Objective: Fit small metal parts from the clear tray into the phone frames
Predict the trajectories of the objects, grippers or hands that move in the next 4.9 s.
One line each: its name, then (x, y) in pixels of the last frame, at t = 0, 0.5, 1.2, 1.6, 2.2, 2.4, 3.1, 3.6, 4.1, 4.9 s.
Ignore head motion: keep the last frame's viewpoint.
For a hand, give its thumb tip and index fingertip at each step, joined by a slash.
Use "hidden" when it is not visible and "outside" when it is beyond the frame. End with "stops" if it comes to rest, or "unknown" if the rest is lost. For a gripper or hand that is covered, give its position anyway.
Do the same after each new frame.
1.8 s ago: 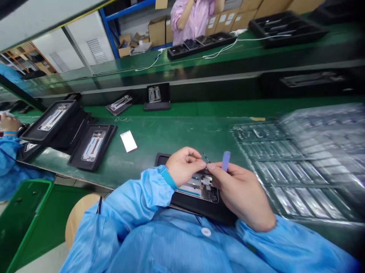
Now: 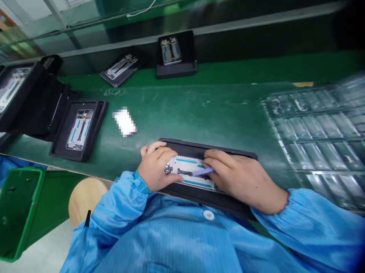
purple plastic pry tool: (202, 172) (198, 169) (247, 159) (243, 167) (237, 171) (240, 166) (245, 169) (255, 174) (208, 184) outside
black tray with phone frame: (200, 174) (197, 174) (203, 177) (203, 175) (204, 174) (203, 174) (204, 175) (203, 175) (208, 143) outside
black tray with phone frame: (176, 55) (176, 55) (176, 55) (176, 55) (176, 55) (176, 55) (176, 55) (176, 55) (176, 55) (238, 27)
left hand: (182, 179)/(177, 156) (184, 180)/(179, 157) (182, 178)/(178, 157) (181, 177)/(176, 157) (180, 176)/(176, 158) (179, 176)/(177, 158) (180, 177)/(177, 158) (173, 164)/(169, 153) (154, 133)/(150, 131) (214, 71)/(222, 60)
right hand: (212, 164)/(202, 162) (207, 163)/(200, 161) (232, 164)/(220, 157) (216, 161)/(213, 163) (210, 163)/(208, 164) (212, 161)/(208, 162) (214, 161)/(212, 163) (224, 169)/(219, 169) (228, 148)/(220, 152) outside

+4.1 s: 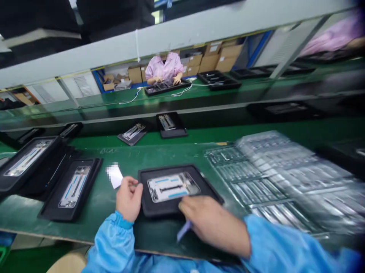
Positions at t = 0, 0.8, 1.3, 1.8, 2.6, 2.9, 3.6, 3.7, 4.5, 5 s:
purple plastic pry tool: (184, 231) (237, 124) (205, 146) (212, 141) (189, 194) (206, 193) (217, 228) (215, 231) (201, 223) (202, 220)
black tray with phone frame: (176, 190) (229, 114) (237, 124) stops
black tray with phone frame: (171, 124) (178, 121) (172, 137) (192, 231) (198, 238) stops
small thin metal part: hidden hidden hidden hidden (190, 206) (181, 208) hidden hidden hidden hidden
left hand: (139, 184)/(136, 182) (176, 138)/(178, 132) (154, 158)/(162, 154) (143, 208)/(149, 217) (190, 208)/(189, 206) (187, 207)/(187, 208) (195, 216)/(193, 205) (189, 217)/(189, 204) (189, 221)/(188, 206) (189, 222)/(188, 208)
right hand: (190, 194)/(186, 197) (233, 129)/(237, 129) (204, 151)/(208, 147) (209, 146)/(215, 148) (187, 210)/(190, 212) (192, 210)/(188, 195) (216, 218)/(204, 216) (217, 218)/(205, 216) (210, 215)/(200, 213) (205, 214)/(198, 208)

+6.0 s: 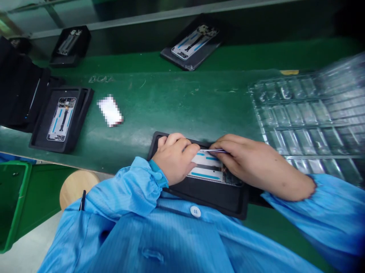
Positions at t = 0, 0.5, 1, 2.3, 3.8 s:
purple plastic pry tool: (212, 150) (211, 151) (235, 164) (254, 156) (260, 165)
right hand: (216, 150)/(209, 151) (216, 149)/(209, 152) (224, 156)/(219, 149) (232, 153)/(228, 155) (225, 156)/(225, 155)

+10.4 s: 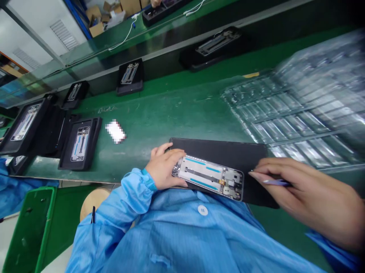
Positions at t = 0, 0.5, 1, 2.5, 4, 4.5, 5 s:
purple plastic pry tool: (275, 183) (214, 171) (207, 169) (272, 143) (243, 160) (245, 164) (252, 161)
left hand: (189, 189)/(188, 156) (202, 191)/(190, 156) (204, 190)/(192, 158) (201, 191)/(192, 160) stops
right hand: (259, 175)/(254, 174) (220, 163)/(212, 161) (217, 163)/(208, 161) (242, 151)/(229, 147) (219, 158)/(215, 159) (217, 160)/(212, 161) (221, 156)/(217, 158)

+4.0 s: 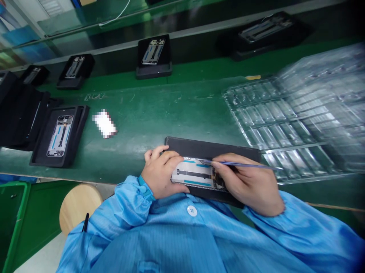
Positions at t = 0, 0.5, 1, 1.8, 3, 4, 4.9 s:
purple plastic pry tool: (240, 165) (241, 169) (249, 167) (229, 174) (223, 153) (231, 159) (233, 164)
black tray with phone frame: (210, 171) (210, 172) (210, 172) (210, 172) (209, 172) (209, 171) (197, 164)
left hand: (190, 189)/(183, 160) (190, 191)/(183, 160) (191, 192)/(183, 161) (192, 192)/(183, 161) (190, 192)/(184, 162) (188, 191)/(184, 164) (164, 172)/(169, 164)
right hand: (215, 161)/(210, 162) (212, 163)/(207, 163) (217, 159)/(213, 161) (207, 166)/(204, 168) (202, 156)/(200, 157) (206, 160)/(203, 161) (218, 166)/(215, 162)

